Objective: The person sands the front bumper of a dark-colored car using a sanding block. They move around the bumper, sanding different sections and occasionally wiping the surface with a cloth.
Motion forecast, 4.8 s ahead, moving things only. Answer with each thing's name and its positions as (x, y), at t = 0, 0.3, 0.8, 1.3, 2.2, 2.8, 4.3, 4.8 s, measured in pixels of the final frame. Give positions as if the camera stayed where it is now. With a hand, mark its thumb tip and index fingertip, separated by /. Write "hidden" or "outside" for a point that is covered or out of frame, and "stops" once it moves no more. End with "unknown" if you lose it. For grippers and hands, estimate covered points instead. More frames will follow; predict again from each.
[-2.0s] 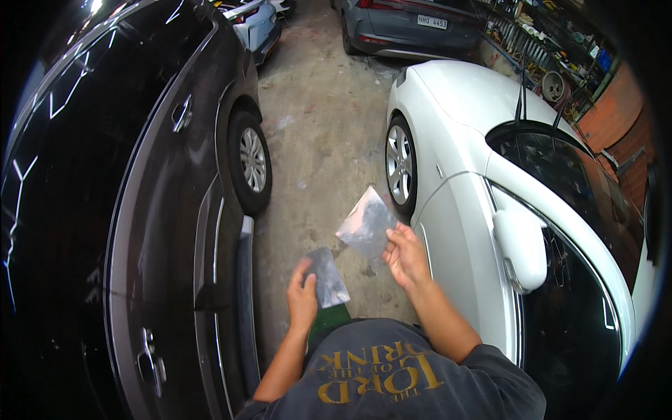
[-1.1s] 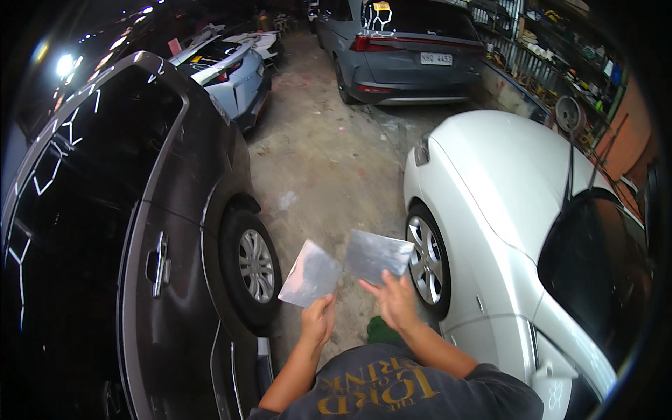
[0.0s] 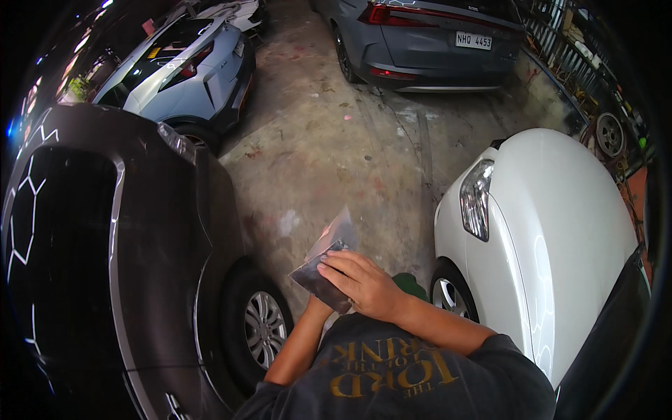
thin steel putty spreader: (335, 235) (327, 178) (330, 105) (314, 92) (272, 81) (278, 76) (279, 72) (272, 72)
thin steel putty spreader: (322, 281) (322, 200) (336, 106) (319, 76) (284, 67) (271, 66) (277, 51) (285, 49)
left hand: (349, 273)/(346, 253) (345, 210)/(331, 189) (341, 117)/(329, 109) (321, 96)/(316, 86) (284, 77)/(270, 83) (287, 72)/(273, 75) (274, 71)/(269, 80) (285, 68)/(279, 71)
right hand: (342, 288)/(323, 268) (341, 206)/(324, 184) (351, 113)/(335, 99) (330, 79)/(318, 69) (283, 65)/(272, 64) (284, 65)/(271, 64) (280, 50)/(273, 55) (289, 51)/(276, 47)

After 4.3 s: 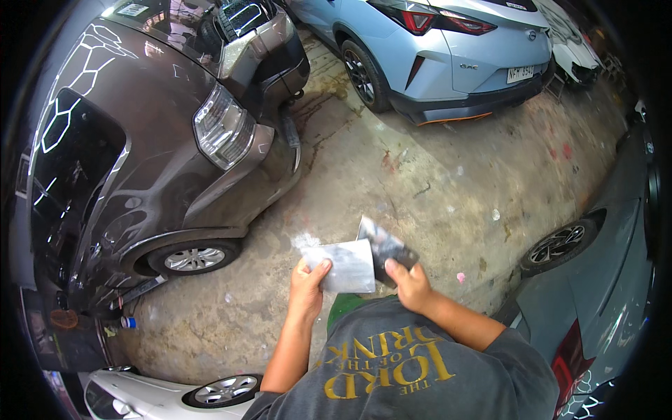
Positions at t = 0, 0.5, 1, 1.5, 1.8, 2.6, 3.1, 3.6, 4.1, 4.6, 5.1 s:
thin steel putty spreader: (342, 266) (350, 244) (342, 245) (353, 276) (331, 262) (348, 273) (366, 276) (336, 249) (337, 265) (345, 244) (345, 254)
thin steel putty spreader: (387, 249) (341, 303) (338, 282) (372, 216) (395, 268) (386, 222) (384, 228) (403, 250) (391, 222) (381, 233) (416, 214)
left hand: (327, 263)/(321, 248) (354, 275)/(356, 258) (345, 281)/(349, 260) (348, 284)/(352, 269) (308, 266)/(328, 256) (336, 296)/(347, 270) (366, 286)/(367, 265) (326, 267)/(338, 248) (316, 279)/(330, 259) (364, 273)/(363, 256) (359, 291)/(361, 276)
right hand: (383, 262)/(373, 242) (359, 300)/(340, 280) (360, 280)/(344, 257) (374, 230)/(372, 214) (393, 279)/(389, 255) (394, 241)/(394, 224) (390, 216)/(397, 202) (413, 254)/(410, 239) (405, 231)/(403, 225) (377, 246)/(370, 246) (410, 234)/(399, 218)

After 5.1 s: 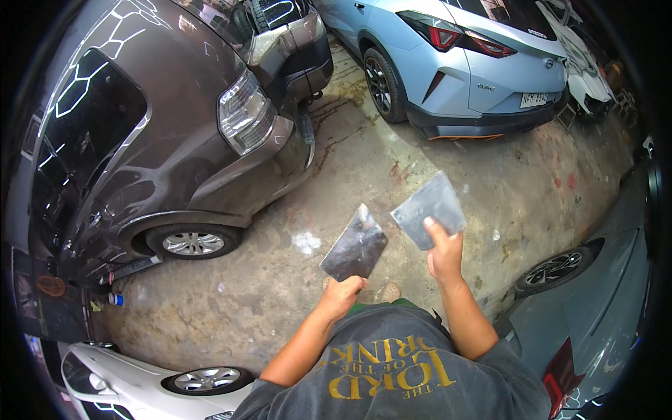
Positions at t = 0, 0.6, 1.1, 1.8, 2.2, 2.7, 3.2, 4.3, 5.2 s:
thin steel putty spreader: (355, 245) (340, 279) (341, 242) (336, 264) (331, 248) (334, 244) (345, 276) (331, 276) (334, 270)
thin steel putty spreader: (429, 211) (359, 258) (335, 292) (350, 244) (324, 296) (333, 290) (368, 233) (354, 286) (350, 271)
left hand: (365, 283)/(368, 269) (353, 296)/(349, 264) (352, 283)/(347, 255) (344, 277)/(342, 251) (349, 287)/(341, 256) (339, 283)/(338, 255) (349, 302)/(350, 266) (333, 279)/(324, 252) (345, 295)/(340, 258)
right hand: (422, 229)/(412, 213) (364, 271)/(355, 247) (348, 294)/(334, 278) (351, 271)/(337, 248) (341, 290)/(324, 271) (348, 287)/(332, 269) (364, 242)/(359, 222) (356, 297)/(342, 274) (351, 275)/(343, 254)

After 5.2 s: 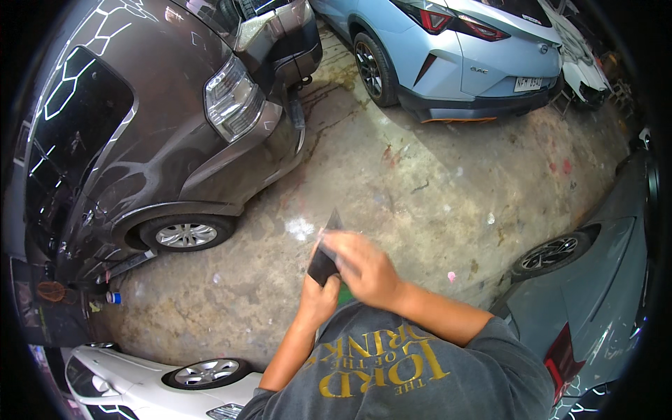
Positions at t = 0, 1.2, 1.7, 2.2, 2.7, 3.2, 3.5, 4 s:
thin steel putty spreader: (324, 255) (340, 256) (356, 268) (339, 229) (352, 252) (382, 220) (388, 216) (366, 214)
thin steel putty spreader: (340, 255) (367, 223) (378, 199) (376, 253) (389, 258) (416, 232) (422, 228) (400, 229)
left hand: (338, 281)/(331, 243) (330, 278)/(337, 246) (357, 272)/(358, 251) (341, 256)/(343, 240) (337, 238)/(344, 238) (345, 246)/(350, 239) (322, 247)/(324, 236) (283, 274)/(275, 260)
right hand: (342, 260)/(333, 238) (372, 239)/(364, 215) (382, 178)/(385, 166) (379, 232)/(366, 230) (386, 241)/(378, 238) (419, 214)/(412, 211) (425, 210)/(418, 205) (405, 212)/(395, 208)

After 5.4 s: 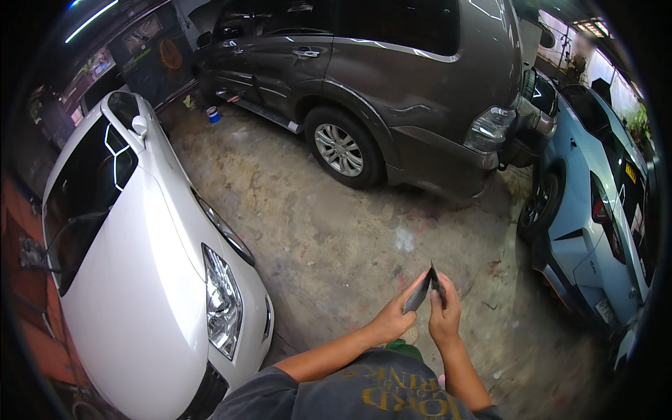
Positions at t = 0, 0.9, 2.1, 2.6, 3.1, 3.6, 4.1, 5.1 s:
thin steel putty spreader: (417, 292) (412, 289) (427, 313) (442, 281) (429, 323) (467, 348) (454, 357) (450, 357)
thin steel putty spreader: (438, 287) (400, 326) (481, 283) (437, 325) (452, 333) (472, 350) (459, 358) (454, 358)
left hand: (417, 309)/(422, 270) (409, 320)/(416, 285) (419, 317)/(427, 310) (428, 300)/(432, 295) (423, 327)/(413, 332) (419, 316)/(429, 304) (439, 329)/(443, 326) (435, 322)/(442, 310)
right hand: (424, 305)/(424, 290) (406, 323)/(400, 303) (493, 271)/(504, 262) (452, 312)/(456, 299) (463, 326)/(456, 323) (497, 331)/(474, 316) (477, 332)/(461, 335) (476, 328)/(457, 330)

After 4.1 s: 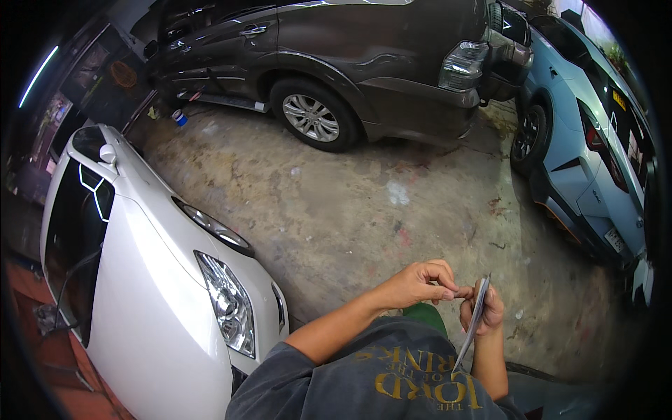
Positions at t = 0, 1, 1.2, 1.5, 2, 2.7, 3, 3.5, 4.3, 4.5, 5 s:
thin steel putty spreader: (471, 320) (467, 323) (455, 317) (428, 289) (476, 257) (562, 254) (601, 277) (555, 350) hidden hidden hidden
thin steel putty spreader: (477, 320) (471, 324) (463, 321) (444, 310) (485, 281) (561, 272) (599, 290) (554, 352) hidden hidden hidden
left hand: (450, 295)/(454, 291) (443, 288)/(449, 273) (441, 282)/(445, 273) (429, 270)/(430, 266) (418, 285)/(420, 279) (482, 274)/(479, 269) (513, 250)/(507, 246) (561, 242)/(557, 241) (606, 295)/(602, 293) (612, 299)/(609, 297) (625, 312)/(624, 311)
right hand: (492, 290)/(475, 294) (490, 287)/(470, 292) (480, 294)/(456, 284) (467, 288)/(448, 278) (502, 271)/(491, 263) (568, 274)/(565, 267) (604, 292)/(603, 289) (561, 346)/(557, 345) unknown

